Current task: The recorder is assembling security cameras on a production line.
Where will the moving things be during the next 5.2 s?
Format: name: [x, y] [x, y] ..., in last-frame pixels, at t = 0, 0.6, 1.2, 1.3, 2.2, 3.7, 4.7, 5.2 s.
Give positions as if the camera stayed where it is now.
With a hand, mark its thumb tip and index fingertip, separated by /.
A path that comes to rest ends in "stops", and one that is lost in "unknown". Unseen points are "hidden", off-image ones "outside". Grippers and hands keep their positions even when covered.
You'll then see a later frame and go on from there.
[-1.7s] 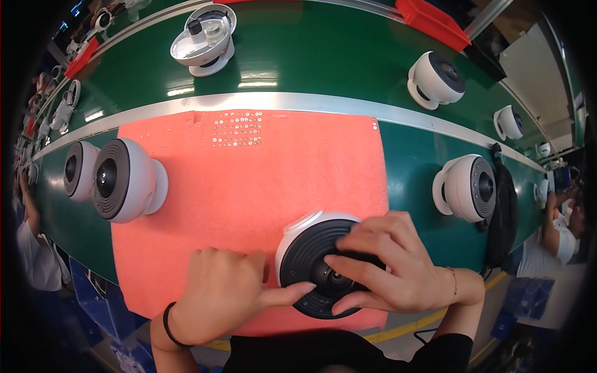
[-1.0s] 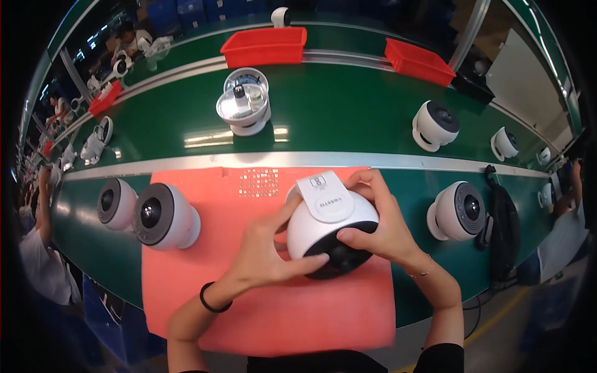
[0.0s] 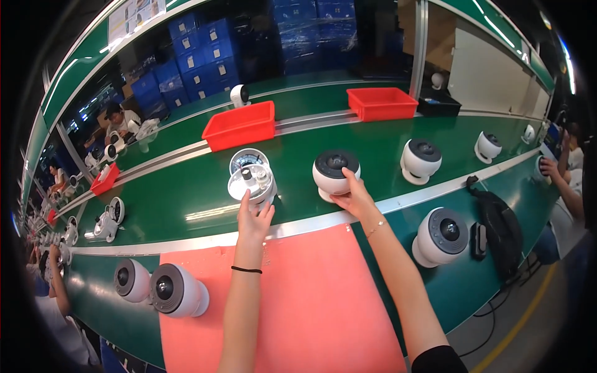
white spherical camera with black face: [336, 173] [344, 174] [378, 212] [385, 215] stops
white spherical camera with black face: [252, 179] [254, 177] [253, 184] [253, 189] [282, 292] [270, 335] [267, 335] [268, 340]
left hand: [248, 192]/[249, 202] [257, 186]/[260, 192] [237, 196]/[237, 192] [229, 198]/[239, 197] [250, 246]/[259, 251] [260, 361]/[240, 348] [260, 359]/[236, 355] [260, 358]/[235, 353]
right hand: [344, 168]/[340, 174] [332, 172]/[340, 171] [351, 224]/[352, 222] [336, 240]/[340, 234] [340, 317]/[338, 322] [284, 335]/[293, 321] [273, 357]/[254, 346] [281, 353]/[256, 338]

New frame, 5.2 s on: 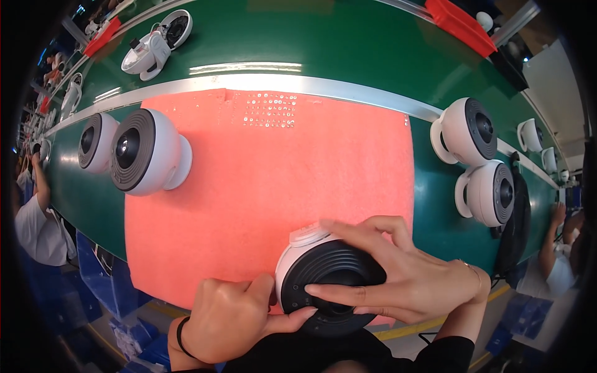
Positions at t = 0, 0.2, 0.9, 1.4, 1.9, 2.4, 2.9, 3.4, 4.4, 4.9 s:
white spherical camera with black face: [329, 282] [333, 277] [334, 275] [335, 269] [372, 288] [389, 197] outside [402, 22] [432, 26] [432, 26]
white spherical camera with black face: [154, 48] [154, 48] [154, 48] [154, 48] [154, 48] [154, 48] [154, 48] [236, 14] [355, 63] [346, 268]
right hand: [356, 313]/[321, 289] [356, 319]/[336, 278] [354, 310]/[337, 279] [359, 315]/[361, 221] [349, 331]/[407, 229] [380, 256]/[428, 108] [398, 80]/[455, 1] [423, 20]/[400, 30] [447, 169]/[462, 179] [392, 303]/[390, 255]

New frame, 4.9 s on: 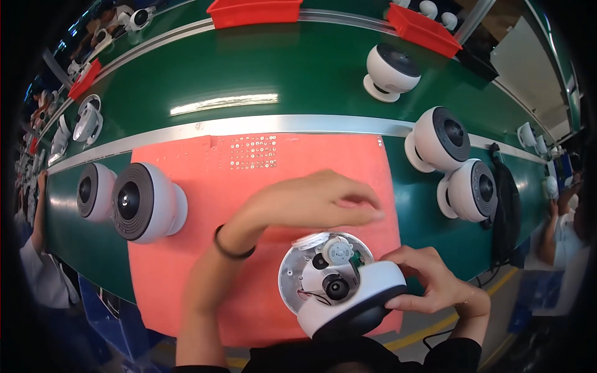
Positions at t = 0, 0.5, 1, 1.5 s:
white spherical camera with black face: [340, 287] [343, 271] [340, 267] [338, 268]
left hand: [368, 219]/[366, 213] [329, 307]/[303, 264] [317, 295]/[276, 284] [319, 295]/[278, 284]
right hand: [384, 310]/[374, 271] [375, 278]/[375, 249] [366, 250]/[382, 237] [358, 303]/[348, 271]

